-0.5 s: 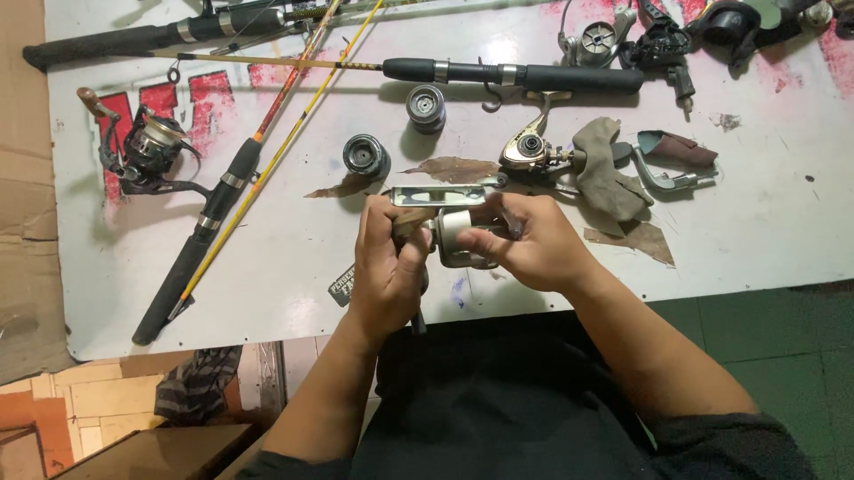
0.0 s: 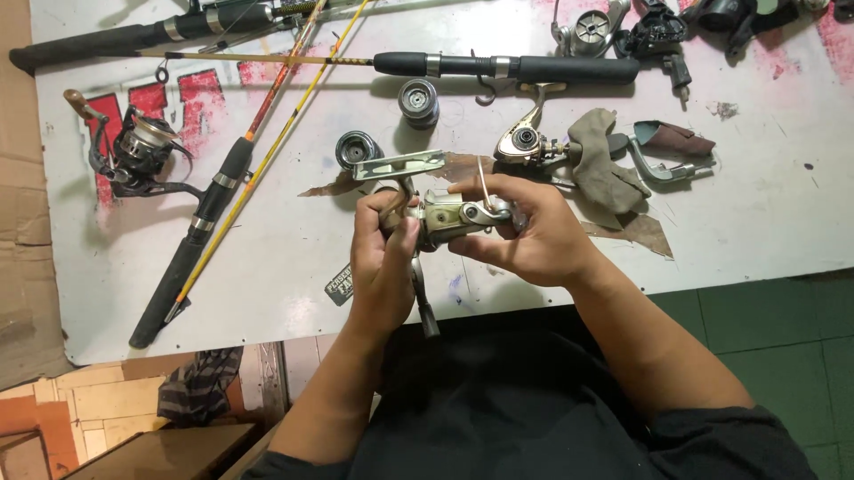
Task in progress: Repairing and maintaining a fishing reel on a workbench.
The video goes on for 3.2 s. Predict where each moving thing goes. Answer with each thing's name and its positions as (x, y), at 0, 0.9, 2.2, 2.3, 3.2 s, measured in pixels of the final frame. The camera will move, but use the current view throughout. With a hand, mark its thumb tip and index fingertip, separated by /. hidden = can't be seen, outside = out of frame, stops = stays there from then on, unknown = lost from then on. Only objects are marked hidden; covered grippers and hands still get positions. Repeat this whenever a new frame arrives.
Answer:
silver spinning fishing reel: (438, 219) (450, 218) (423, 231) stops
small metal screwdriver: (516, 217) (541, 205) (452, 264) (466, 262) (460, 280)
left hand: (408, 221)/(410, 203) (420, 246)/(423, 234) (397, 223)/(413, 206) (380, 215)/(406, 206) (368, 212)/(409, 207)
right hand: (444, 247)/(447, 194) (465, 243)/(462, 189) (430, 256)/(437, 206) (438, 262)/(438, 203) (426, 266)/(441, 212)

